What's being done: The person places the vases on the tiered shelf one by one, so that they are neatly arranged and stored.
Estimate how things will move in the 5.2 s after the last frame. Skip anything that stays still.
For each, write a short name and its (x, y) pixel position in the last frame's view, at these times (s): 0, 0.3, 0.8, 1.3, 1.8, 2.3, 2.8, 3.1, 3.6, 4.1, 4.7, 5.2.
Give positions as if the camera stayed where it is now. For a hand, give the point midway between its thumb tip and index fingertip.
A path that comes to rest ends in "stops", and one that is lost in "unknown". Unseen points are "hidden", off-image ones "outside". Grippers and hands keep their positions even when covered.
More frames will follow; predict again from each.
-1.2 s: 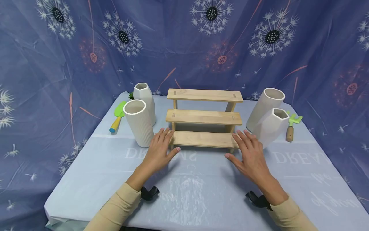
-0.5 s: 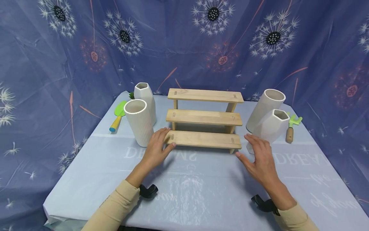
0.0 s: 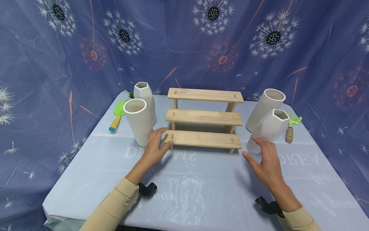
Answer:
right hand: (250, 147) (255, 148) (263, 149) (268, 149) (273, 146) (273, 142) (270, 140) (270, 140) (269, 138) stops

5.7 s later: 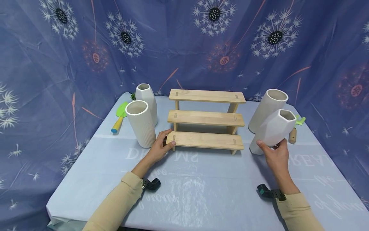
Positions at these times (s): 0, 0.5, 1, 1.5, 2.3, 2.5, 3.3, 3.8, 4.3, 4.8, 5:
white faceted vase: (274, 130) (276, 129) (274, 127) (268, 125) (255, 123) (253, 123) (241, 120) (236, 120) (232, 119) (230, 118) (228, 118)
right hand: (270, 138) (271, 136) (269, 134) (262, 133) (250, 130) (247, 130) (238, 128) (233, 128) (230, 127) (227, 126) (226, 126)

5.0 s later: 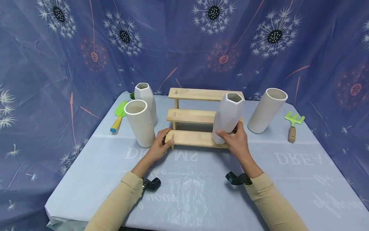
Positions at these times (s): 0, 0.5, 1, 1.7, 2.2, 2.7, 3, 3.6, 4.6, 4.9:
right hand: (225, 125) (225, 125) (229, 127) (238, 135) (240, 138) (239, 140) stops

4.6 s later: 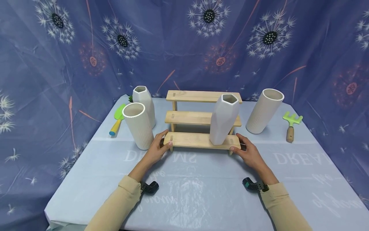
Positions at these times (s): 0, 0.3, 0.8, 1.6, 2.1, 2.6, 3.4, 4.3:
left hand: (169, 137) (168, 139) (164, 143) (152, 146) (145, 146) (138, 145) (136, 138) (139, 135)

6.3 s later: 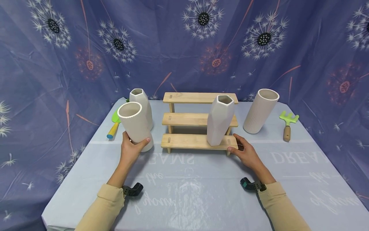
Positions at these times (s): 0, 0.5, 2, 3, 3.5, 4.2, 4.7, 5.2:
white ribbed cylindrical vase: (135, 126) (139, 123) (168, 117) (181, 119) (185, 120) stops
left hand: (139, 134) (143, 131) (171, 127) (183, 127) (186, 128) stops

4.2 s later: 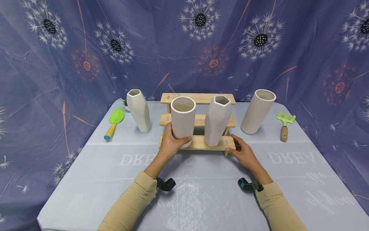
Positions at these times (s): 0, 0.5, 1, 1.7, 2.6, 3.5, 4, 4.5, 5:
left hand: (184, 129) (183, 129) (183, 129) (180, 130) (165, 133) (147, 128) (140, 124) (137, 121) (137, 119)

